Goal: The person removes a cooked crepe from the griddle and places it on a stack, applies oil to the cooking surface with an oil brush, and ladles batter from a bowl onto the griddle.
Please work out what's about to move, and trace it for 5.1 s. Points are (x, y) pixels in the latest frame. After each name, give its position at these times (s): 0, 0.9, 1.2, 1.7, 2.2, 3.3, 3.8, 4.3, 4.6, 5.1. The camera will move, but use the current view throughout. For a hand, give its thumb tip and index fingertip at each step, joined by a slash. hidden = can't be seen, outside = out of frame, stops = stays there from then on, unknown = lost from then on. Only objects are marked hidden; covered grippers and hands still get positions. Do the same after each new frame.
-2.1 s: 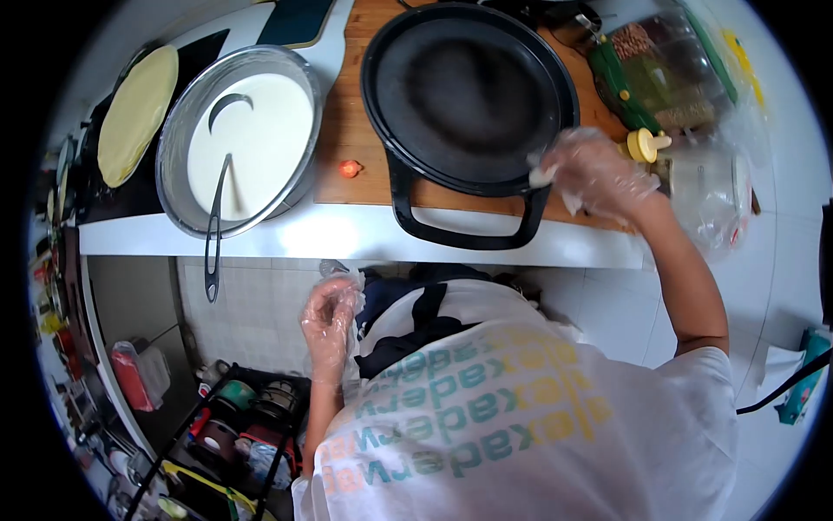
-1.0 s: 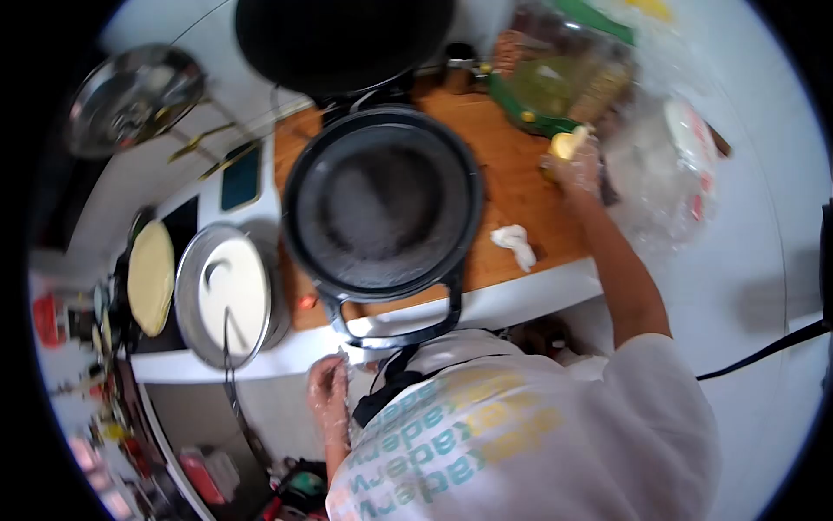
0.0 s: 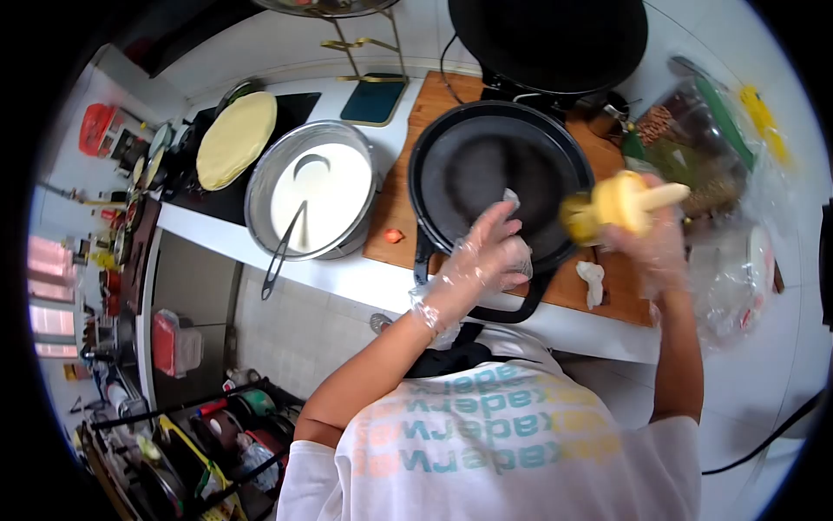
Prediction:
glass oil jar with yellow rim: (592, 214) (447, 221) (455, 202) (427, 189) (401, 205) (382, 211) (400, 207) (403, 207) (405, 209) (390, 217)
yellow oil brush with lid handle: (639, 199) (479, 201) (515, 165) (561, 158) (530, 200) (546, 126) (467, 204) (590, 170) (531, 237) (571, 175)
left hand: (518, 239)/(507, 206) (425, 198)/(454, 199) (419, 184)/(442, 188) (397, 178)/(426, 179) (374, 197)/(414, 190) (368, 191)/(407, 183) (389, 184)/(426, 177) (398, 182)/(434, 179) (402, 186)/(437, 182) (389, 194)/(425, 189)
right hand: (608, 226)/(631, 178) (473, 205)/(477, 188) (528, 143)/(523, 141) (572, 148)/(570, 149) (542, 194)/(537, 188) (557, 119)/(556, 118) (478, 204)/(470, 197) (601, 171)/(600, 164) (535, 233)/(530, 232) (573, 156)/(568, 161)

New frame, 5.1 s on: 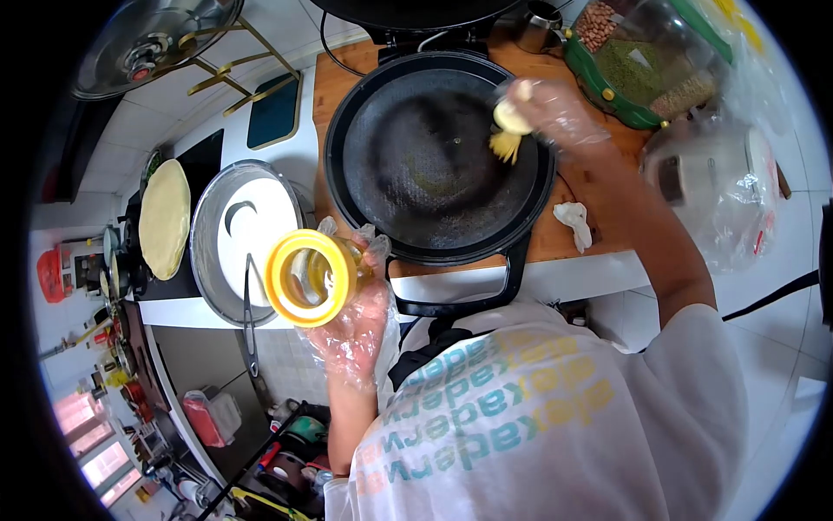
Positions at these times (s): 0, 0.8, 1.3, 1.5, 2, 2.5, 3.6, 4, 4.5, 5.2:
glass oil jar with yellow rim: (314, 275) (306, 279) (317, 265) (321, 260) (317, 267) (365, 270) (500, 269) (582, 287) (655, 157) (611, 132)
yellow oil brush with lid handle: (513, 119) (448, 79) (503, 188) (538, 98) (369, 168) (501, 115) (585, 420) (647, 290) (704, 140) (626, 124)
left hand: (291, 266)/(330, 236) (281, 272)/(319, 237) (292, 255)/(333, 221) (299, 252)/(341, 218) (295, 261)/(332, 227) (336, 270)/(386, 235) (448, 254)/(504, 230) (524, 241)/(578, 215) (535, 228)/(565, 231) (197, 403)/(200, 389)
right hand: (508, 96)/(503, 102) (462, 81)/(455, 74) (513, 175)/(499, 171) (550, 101)/(541, 81) (376, 167)/(365, 159) (507, 111)/(502, 101) (583, 345)/(589, 261) (613, 361)/(592, 212) (660, 162)/(661, 103) (612, 138)/(638, 120)

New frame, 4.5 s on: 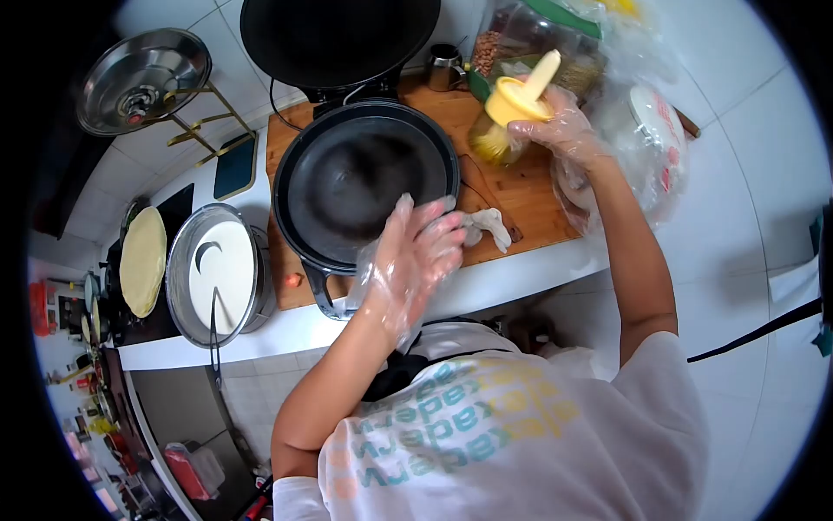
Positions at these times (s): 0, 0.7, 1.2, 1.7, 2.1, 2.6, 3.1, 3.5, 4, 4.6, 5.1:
glass oil jar with yellow rim: (504, 126) (514, 141) stops
yellow oil brush with lid handle: (528, 91) (524, 129) stops
long metal ladle: (213, 306) (213, 306) (213, 306) (213, 306) (213, 306) (213, 306) (213, 306) (213, 306) (200, 296) (220, 281) (220, 259)
left hand: (401, 196)/(442, 206) (165, 405)/(168, 394) (193, 329)/(193, 326) (200, 334)/(197, 332) (201, 333)/(198, 330) (201, 334)/(198, 329) (200, 333)/(199, 330) (196, 329)/(198, 327) (193, 327)/(198, 328) (174, 309)/(179, 320) (173, 309)/(178, 318)
right hand: (507, 128)/(509, 87) (517, 146)/(539, 125) (521, 178)/(522, 170) (441, 300)/(444, 298) (405, 292)/(401, 296) (404, 300)/(398, 303) (401, 292)/(394, 303) (260, 325)/(241, 316) (197, 333)/(201, 328) (210, 286)/(208, 282) (212, 272)/(209, 269)

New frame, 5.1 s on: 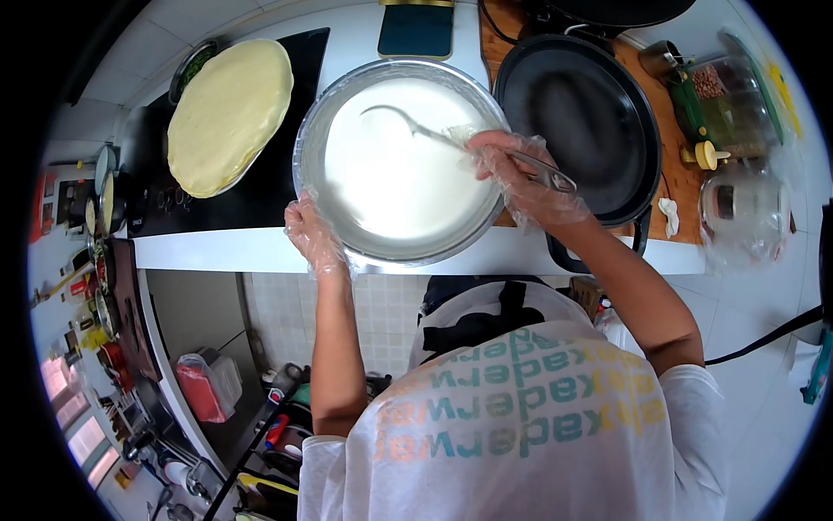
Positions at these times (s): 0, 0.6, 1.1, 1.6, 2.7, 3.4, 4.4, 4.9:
long metal ladle: (446, 139) (461, 156) (471, 167) (489, 169) (479, 148) (521, 154) (541, 150) (548, 145)
right hand: (488, 162)/(478, 155) (509, 173)/(496, 168) (521, 175)/(509, 166) (533, 182)/(523, 172) (540, 206)/(516, 186) (584, 140)/(568, 147) (618, 138)/(598, 142) (630, 137)/(611, 142)

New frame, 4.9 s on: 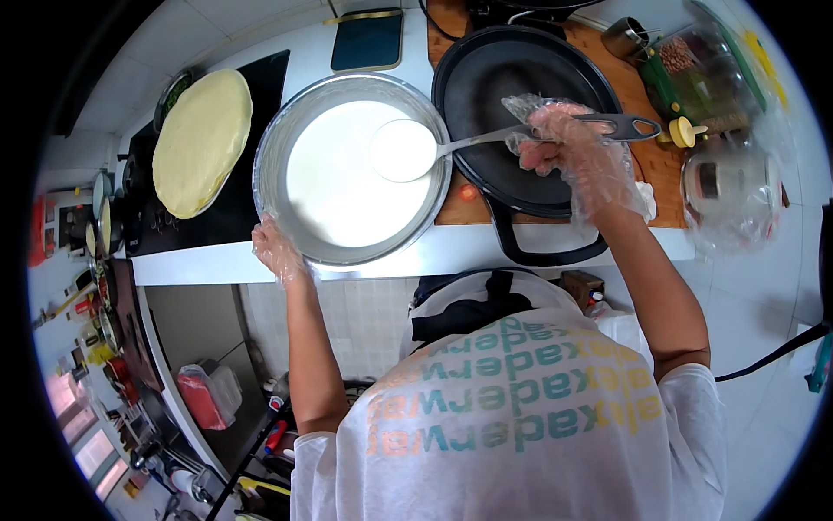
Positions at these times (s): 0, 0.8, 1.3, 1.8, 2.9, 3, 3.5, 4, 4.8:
metal bowl of batter: (351, 169) (329, 177) (343, 172) stops
long metal ladle: (478, 138) (620, 121) (640, 108) (611, 106) (415, 140) (418, 146) (447, 160) (453, 152) (558, 131)
left hand: (264, 216)/(276, 226) (247, 232)/(255, 230) (260, 219)/(269, 222) (263, 218)/(273, 227) (265, 215)/(276, 230) (265, 215)/(276, 230) (265, 214)/(277, 228) stops
right hand: (548, 115)/(535, 124) (653, 154)/(645, 144) (658, 209)/(659, 180) (641, 198)/(630, 174) (460, 177)/(450, 167) (466, 176)/(459, 160) (506, 131)/(494, 142) (526, 119)/(512, 129) (644, 132)/(627, 129)

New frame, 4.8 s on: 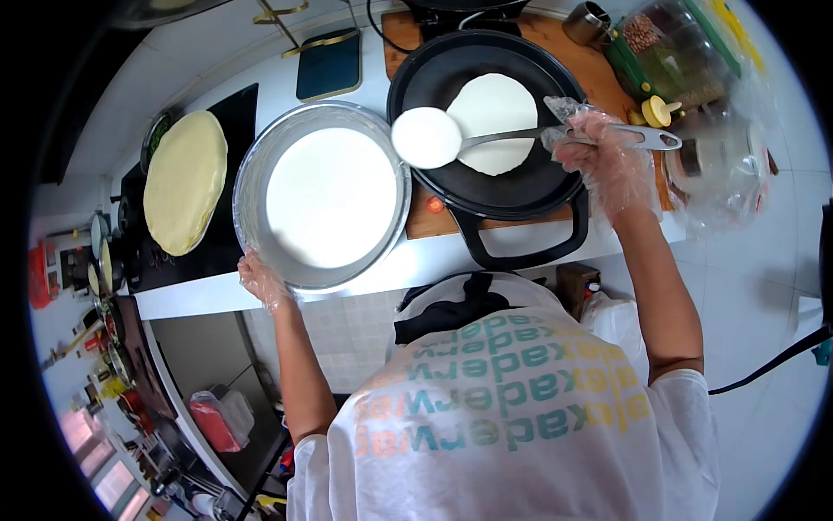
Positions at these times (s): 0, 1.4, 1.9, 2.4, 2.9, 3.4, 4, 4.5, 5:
long metal ladle: (501, 135) (564, 120) (545, 112) (541, 110) (399, 179) (340, 242) (369, 249) stops
left hand: (247, 249)/(258, 254) (247, 248)/(258, 257) (248, 247)/(258, 256) (248, 247)/(258, 256) (247, 247)/(257, 256) (230, 229)/(239, 245) (325, 211)/(332, 190) (390, 198)/(394, 190) (387, 225)/(387, 188)
right hand: (591, 122)/(575, 121) (596, 197)/(584, 172) (588, 191)/(574, 173) (612, 135)/(600, 127) (478, 161)/(462, 175) (404, 291)/(377, 253) (509, 245)/(499, 219) (547, 255)/(540, 237) (644, 216)/(637, 194)

